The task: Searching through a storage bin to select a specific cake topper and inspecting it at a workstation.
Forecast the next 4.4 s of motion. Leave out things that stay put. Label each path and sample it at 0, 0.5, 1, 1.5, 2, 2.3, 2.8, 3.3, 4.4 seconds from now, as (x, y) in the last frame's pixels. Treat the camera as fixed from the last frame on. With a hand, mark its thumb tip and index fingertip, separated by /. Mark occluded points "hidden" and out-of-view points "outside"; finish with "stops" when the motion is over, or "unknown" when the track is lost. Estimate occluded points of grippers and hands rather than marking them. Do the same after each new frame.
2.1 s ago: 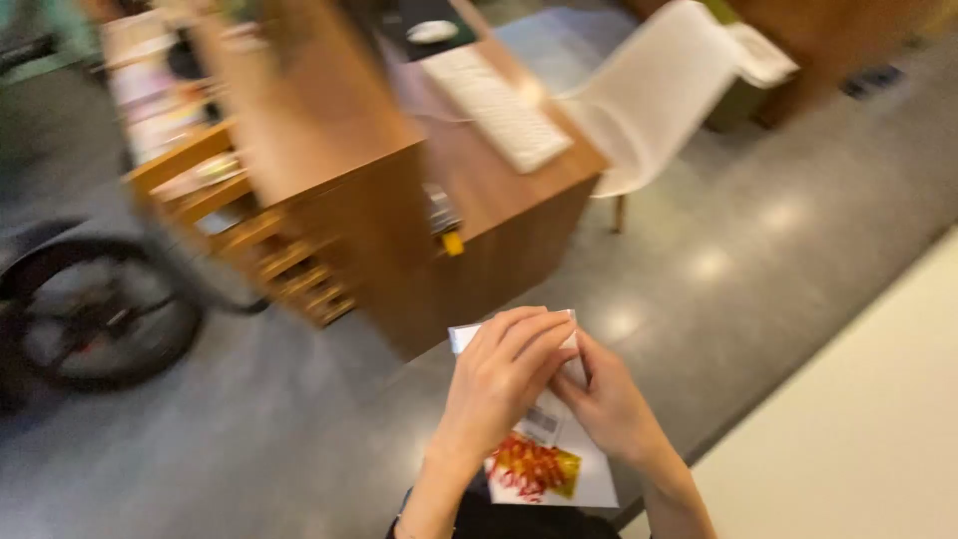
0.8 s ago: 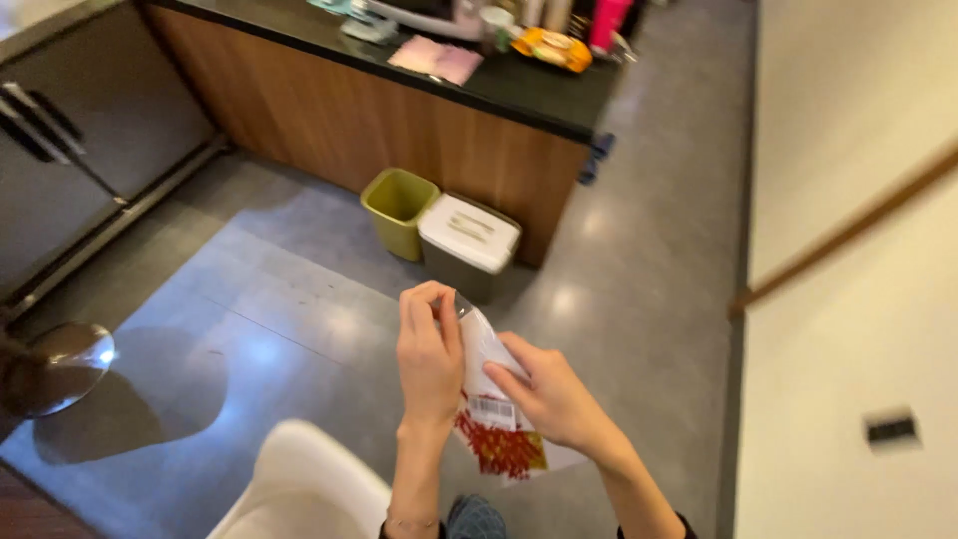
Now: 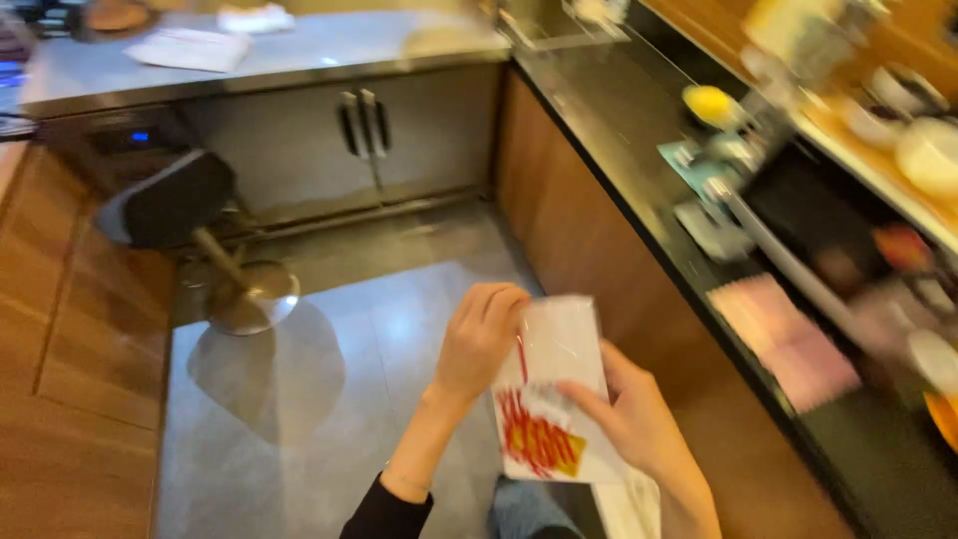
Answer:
clear plastic packet with white card and yellow label: (554, 392) (429, 144) (402, 29) outside outside outside (437, 10) outside outside
red Happy New Year cake topper: (534, 434) (450, 173) (413, 50) outside outside outside (410, 10) outside outside
left hand: (516, 300)/(519, 298) (366, 127)/(378, 124) (370, 21)/(369, 15) outside outside outside (388, 12)/(389, 19) outside outside
right hand: (562, 385)/(563, 353) (427, 137)/(421, 147) (407, 28)/(405, 37) outside outside outside (444, 8)/(442, 12) outside outside

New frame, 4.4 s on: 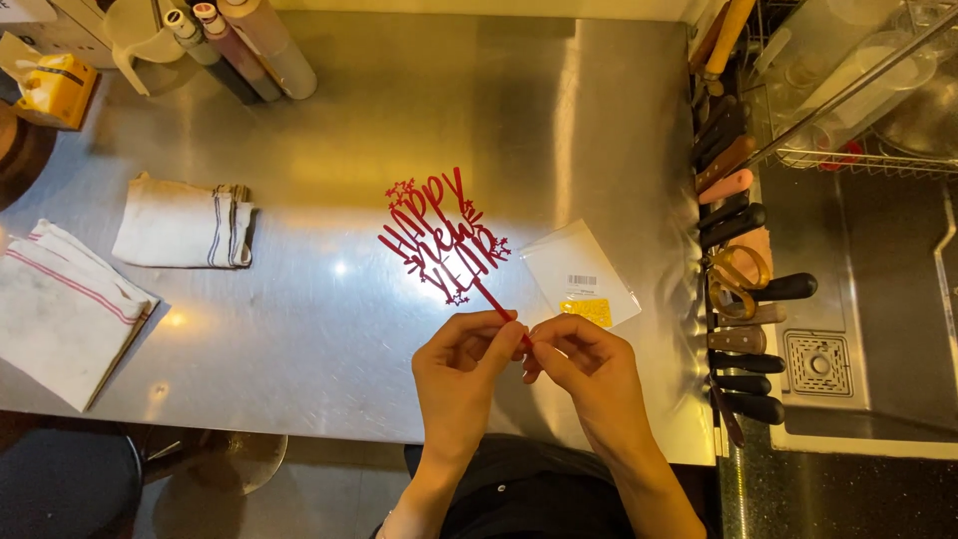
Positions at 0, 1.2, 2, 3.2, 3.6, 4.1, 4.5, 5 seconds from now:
red Happy New Year cake topper: (443, 243) (445, 245) (463, 246) (496, 229) (507, 224) (514, 230) (475, 238) (506, 233)
left hand: (517, 328)/(514, 324) (524, 331)/(519, 325) (531, 334)/(524, 326) (535, 333)/(526, 320) (537, 330)/(529, 317) (544, 330)/(536, 319) (540, 321)/(533, 313) (530, 345)/(531, 334)
right hand: (533, 347)/(530, 347) (538, 350)/(535, 352) (541, 348)/(536, 348) (536, 350)/(532, 350) (536, 352)/(534, 352) (538, 347)/(543, 346) (548, 339)/(541, 339) (548, 331)/(546, 336)

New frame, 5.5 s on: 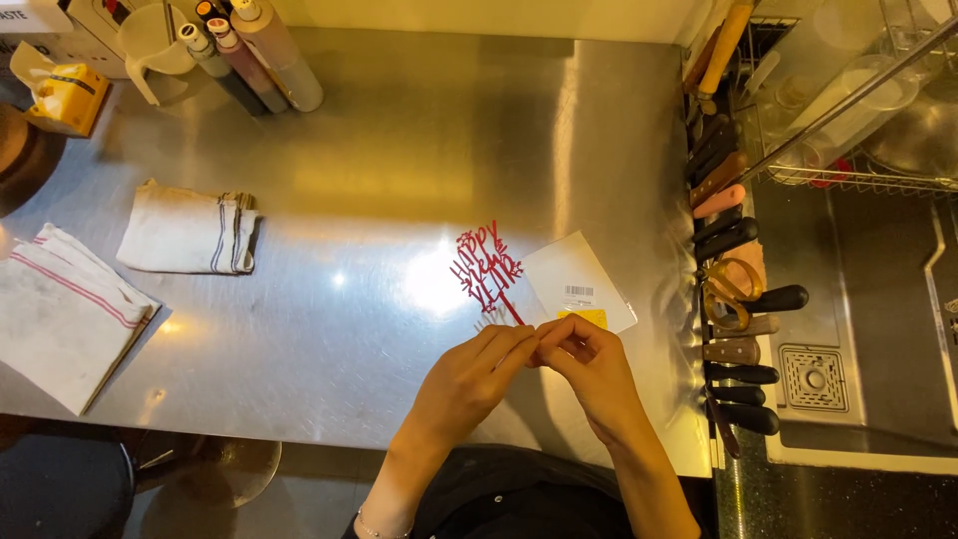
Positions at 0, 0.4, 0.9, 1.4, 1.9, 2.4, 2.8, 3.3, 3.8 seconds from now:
red Happy New Year cake topper: (486, 268) (450, 291) (462, 273) (515, 292) (502, 309) (514, 306) (515, 310) (542, 297) (522, 297)
thin clear protective film: hidden hidden hidden hidden hidden hidden hidden (454, 305) (452, 279)
left hand: (509, 346)/(535, 334) (456, 308)/(451, 293) (472, 309)/(474, 305) (518, 332)/(519, 331) (511, 323)/(504, 316) (505, 313)/(511, 311) (521, 328)/(519, 333) (422, 300)/(433, 313) (444, 287)/(430, 273)
right hand: (534, 350)/(540, 359) (546, 339)/(548, 347) (512, 371)/(517, 352) (529, 331)/(527, 328) (520, 332)/(525, 316) (529, 328)/(536, 311) (528, 325)/(536, 322) (550, 315)/(547, 310) (532, 311)/(525, 308)

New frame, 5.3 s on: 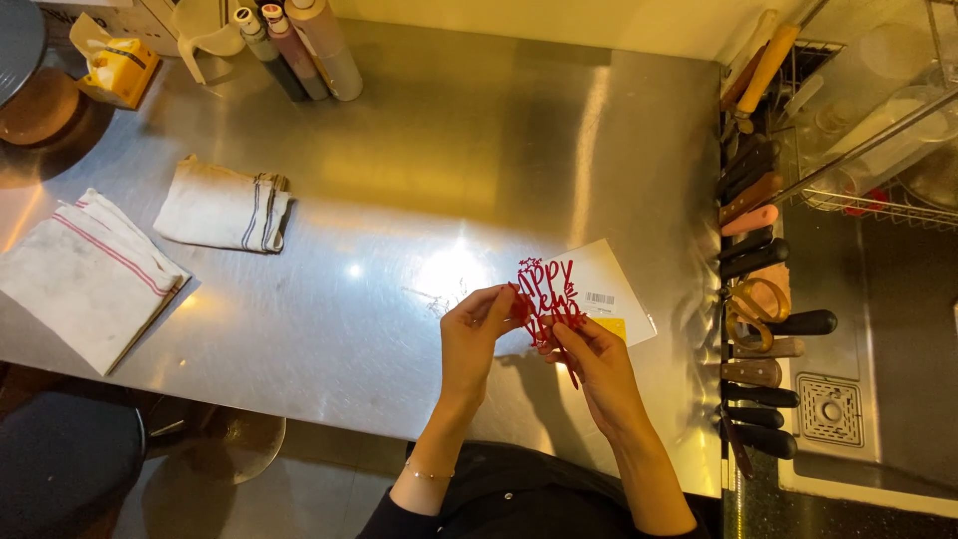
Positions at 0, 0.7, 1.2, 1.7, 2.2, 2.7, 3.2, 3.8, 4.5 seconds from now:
red Happy New Year cake topper: (548, 301) (539, 304) (542, 321) (533, 325) (531, 327) (539, 312) (532, 287) (524, 294) (536, 282)
left hand: (511, 291)/(515, 285) (518, 308)/(508, 284) (527, 311)/(522, 301) (526, 314)/(519, 305) (522, 318)/(516, 309) (528, 312)/(517, 291) (518, 286)/(507, 267) (511, 291)/(501, 271) (523, 277)/(513, 257)
right hand: (558, 327)/(545, 318) (556, 324)/(551, 308) (546, 322)/(549, 308) (544, 328)/(552, 313) (541, 334)/(556, 315) (550, 319)/(562, 300) (545, 300)/(558, 276) (537, 308)/(551, 284) (561, 303)/(571, 286)

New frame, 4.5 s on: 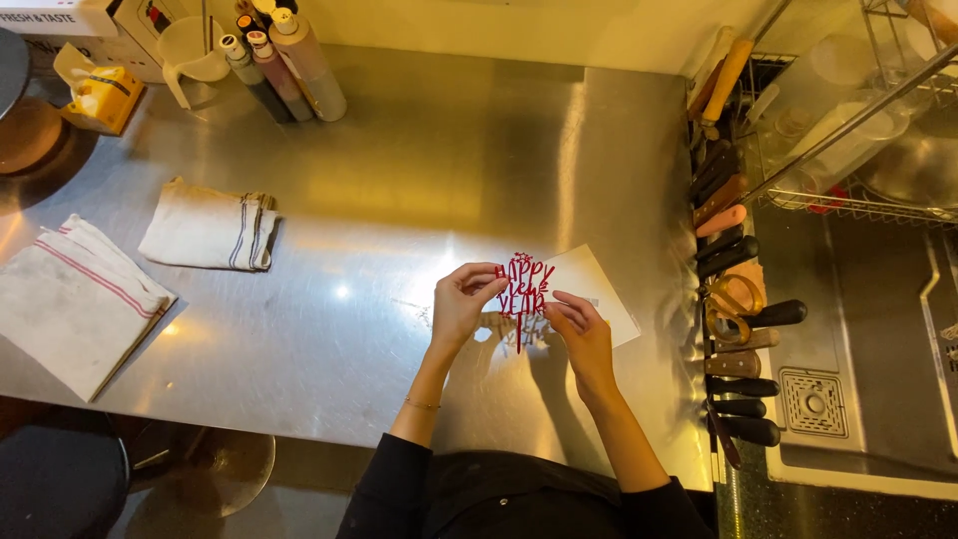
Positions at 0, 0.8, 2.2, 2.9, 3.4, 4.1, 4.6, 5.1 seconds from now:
clear plastic packet with white card and yellow label: (588, 293) (588, 293) (588, 293) (612, 289) stops
red Happy New Year cake topper: (522, 289) (522, 321) (529, 330) (524, 319) (517, 352) (527, 353) (580, 330) (585, 343)
thin clear protective film: (421, 314) (421, 314) (421, 314) (458, 313) stops
left hand: (510, 284)/(499, 266) (498, 300)/(499, 299) (515, 355)/(517, 337) (454, 334)/(462, 326) (492, 387)/(489, 378) (521, 353)/(517, 348) (552, 344)/(553, 322) (546, 319)/(550, 339)
right hand: (548, 307)/(557, 291) (538, 335)/(542, 320) (556, 339)/(557, 332) (566, 324)/(577, 301) (541, 370)/(536, 351) (547, 362)/(544, 347) (596, 335)/(590, 307) (595, 346)/(598, 334)

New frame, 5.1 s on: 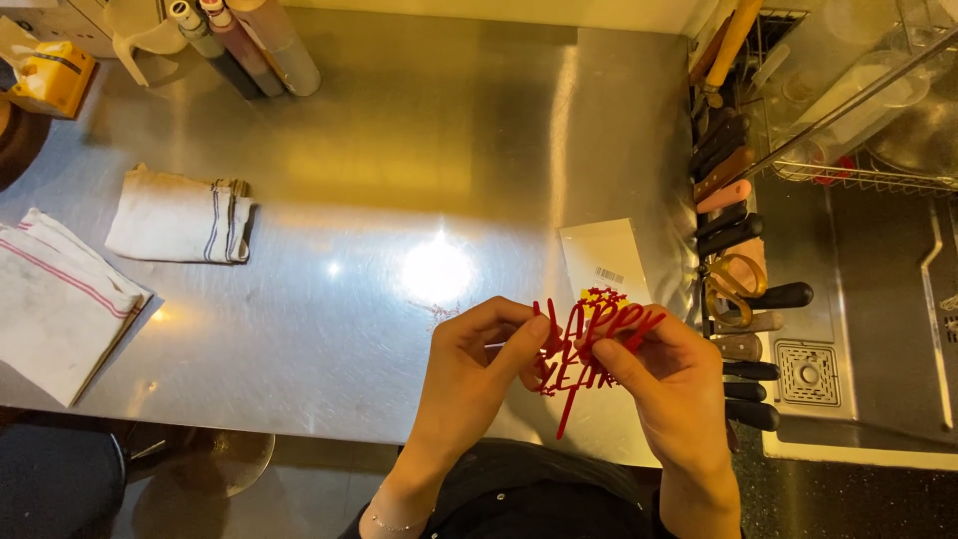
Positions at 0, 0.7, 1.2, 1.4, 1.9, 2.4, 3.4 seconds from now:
red Happy New Year cake topper: (587, 344) (587, 347) (577, 337) (567, 322) (523, 267) (515, 250) (515, 250)
left hand: (545, 322)/(549, 343) (547, 322)/(548, 351) (541, 308)/(547, 323) (534, 296)/(538, 301) (502, 252)/(504, 257) (452, 307)/(445, 298) (226, 454)/(238, 433)
right hand: (597, 345)/(600, 331) (601, 346)/(601, 323) (584, 336)/(586, 310) (570, 319)/(575, 288) (546, 278)/(558, 253) (574, 323)/(562, 318) (459, 319)/(454, 314)

